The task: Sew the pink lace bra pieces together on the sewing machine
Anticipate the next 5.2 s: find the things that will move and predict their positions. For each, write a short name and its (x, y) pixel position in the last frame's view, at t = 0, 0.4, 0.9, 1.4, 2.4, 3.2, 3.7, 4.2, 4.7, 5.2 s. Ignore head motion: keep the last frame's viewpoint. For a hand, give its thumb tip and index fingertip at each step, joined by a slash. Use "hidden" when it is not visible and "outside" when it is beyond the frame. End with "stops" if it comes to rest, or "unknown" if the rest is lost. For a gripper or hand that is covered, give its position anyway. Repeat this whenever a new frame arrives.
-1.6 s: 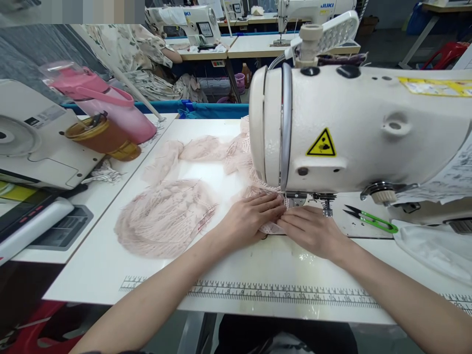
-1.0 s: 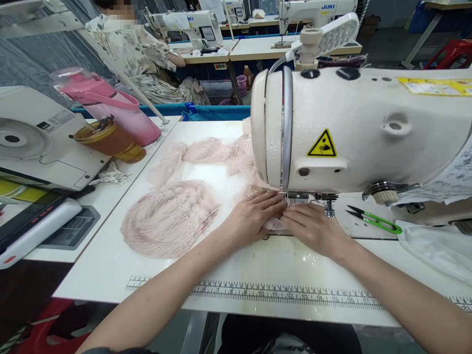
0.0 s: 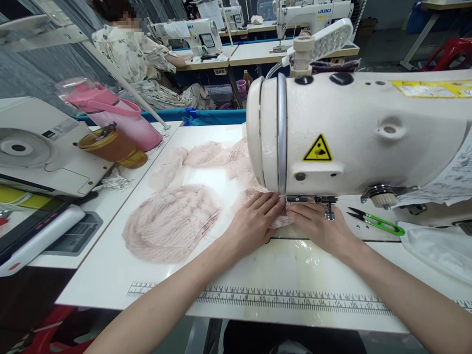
pink lace bra piece: (263, 206) (267, 205) (262, 203) (264, 201) (257, 201) (259, 197) (259, 201) (259, 195) (263, 199) (265, 200)
left hand: (280, 222)/(284, 204) (280, 221)/(287, 206) (268, 220)/(286, 212) (269, 221)/(283, 211) (279, 224)/(282, 208) (283, 221)/(287, 205) (283, 225)/(287, 217) (275, 219)/(282, 213) (270, 225)/(272, 231) (271, 227)/(275, 230)
right hand: (303, 212)/(292, 213) (304, 213)/(293, 209) (299, 212)/(290, 217) (291, 220)/(283, 223) (297, 214)/(290, 219) (304, 210)/(292, 213) (304, 211)/(296, 211) (297, 212)/(294, 218) (294, 233)/(281, 223) (294, 238)/(291, 246)

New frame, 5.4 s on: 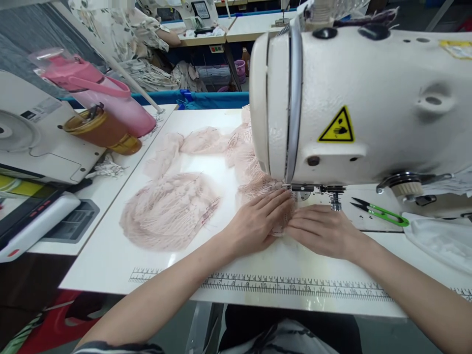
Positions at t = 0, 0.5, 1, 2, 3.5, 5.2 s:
pink lace bra piece: (264, 189) (263, 187) (262, 185) (259, 182) (254, 179) (251, 178)
left hand: (283, 226)/(293, 202) (276, 225)/(291, 203) (274, 220)/(289, 200) (281, 219)/(292, 199) (276, 209)/(285, 202) (279, 209)/(287, 199)
right hand: (297, 227)/(289, 234) (286, 234)/(285, 240) (283, 232)/(284, 239) (305, 212)/(294, 218) (294, 209)/(287, 215) (301, 200)/(291, 199)

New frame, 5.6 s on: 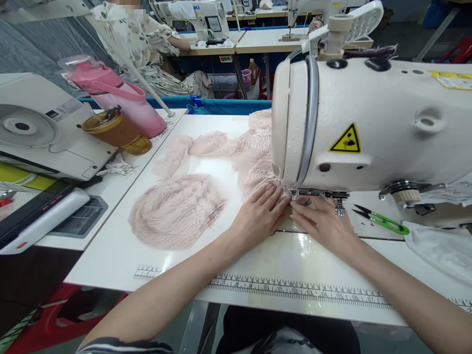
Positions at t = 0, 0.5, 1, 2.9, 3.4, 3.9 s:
pink lace bra piece: (178, 210) (178, 210) (178, 210) (283, 270) (290, 255) (277, 238)
left hand: (288, 213)/(290, 198) (288, 211)/(287, 196) (288, 211)/(287, 193) (251, 223)/(252, 235) (299, 239)/(301, 215) (288, 222)/(297, 202)
right hand: (296, 215)/(292, 206) (295, 213)/(290, 201) (300, 205)/(298, 198) (310, 204)/(308, 199) (315, 205)/(302, 203) (309, 199)/(301, 198)

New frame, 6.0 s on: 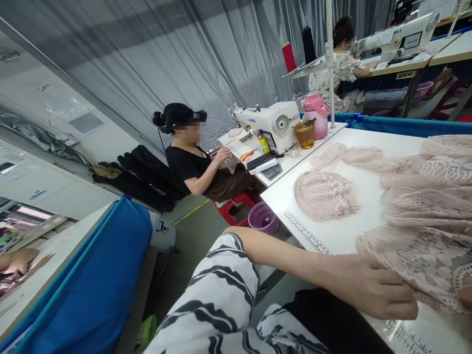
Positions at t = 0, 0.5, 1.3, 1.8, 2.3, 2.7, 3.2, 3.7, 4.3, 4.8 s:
pink lace bra piece: (428, 262) (426, 260) (443, 257) (435, 244) (430, 240) (425, 236) (429, 237) (433, 237) (435, 233) (424, 224)
left hand: (413, 313)/(401, 305) (407, 297)/(387, 296) (454, 274)/(435, 278) (455, 270)/(428, 270) (443, 273)/(452, 268) (435, 273)/(450, 267) (446, 281)/(470, 267) (458, 288)/outside (451, 271)/outside (440, 258)/(453, 259)

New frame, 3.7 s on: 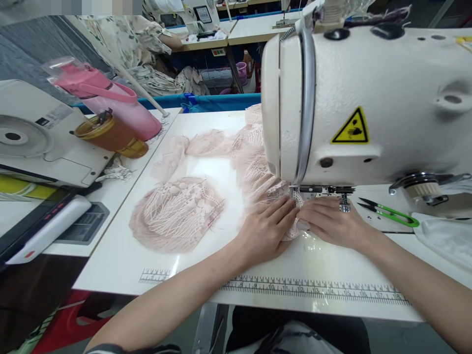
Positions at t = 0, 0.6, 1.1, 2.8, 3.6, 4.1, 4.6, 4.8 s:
pink lace bra piece: (274, 204) (273, 201) (266, 196) (268, 192) (272, 189) (274, 191) (273, 189) (271, 188)
left hand: (297, 233)/(299, 210) (289, 224)/(298, 213) (282, 218)/(288, 212) (291, 217)/(297, 204) (272, 214)/(283, 202) (274, 212)/(284, 220) (290, 216)/(294, 214) (288, 216)/(298, 206)
right hand: (308, 216)/(299, 218) (307, 215)/(299, 217) (299, 216)/(291, 222) unknown

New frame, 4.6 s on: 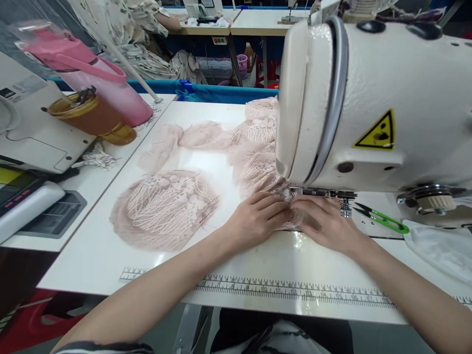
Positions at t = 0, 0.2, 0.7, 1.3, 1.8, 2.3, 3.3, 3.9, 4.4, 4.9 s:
pink lace bra piece: (271, 189) (269, 188) (266, 188) (264, 187) (263, 185) (262, 183) (263, 181) (260, 180) stops
left hand: (288, 218)/(292, 216) (286, 218)/(295, 208) (281, 217)/(294, 205) (277, 216)/(292, 204) (281, 216)/(294, 201) (284, 216)/(292, 199) (285, 214)/(295, 203) (279, 207)/(285, 206) (280, 206)/(284, 204) (282, 213)/(283, 208)
right hand: (300, 217)/(291, 210) (302, 217)/(293, 219) (297, 219)/(288, 223) (297, 216)/(287, 223) (296, 216)/(288, 220) (302, 211)/(294, 215) (307, 205)/(302, 208) (299, 208)/(290, 210) (299, 211)/(286, 213) (289, 211)/(289, 211)

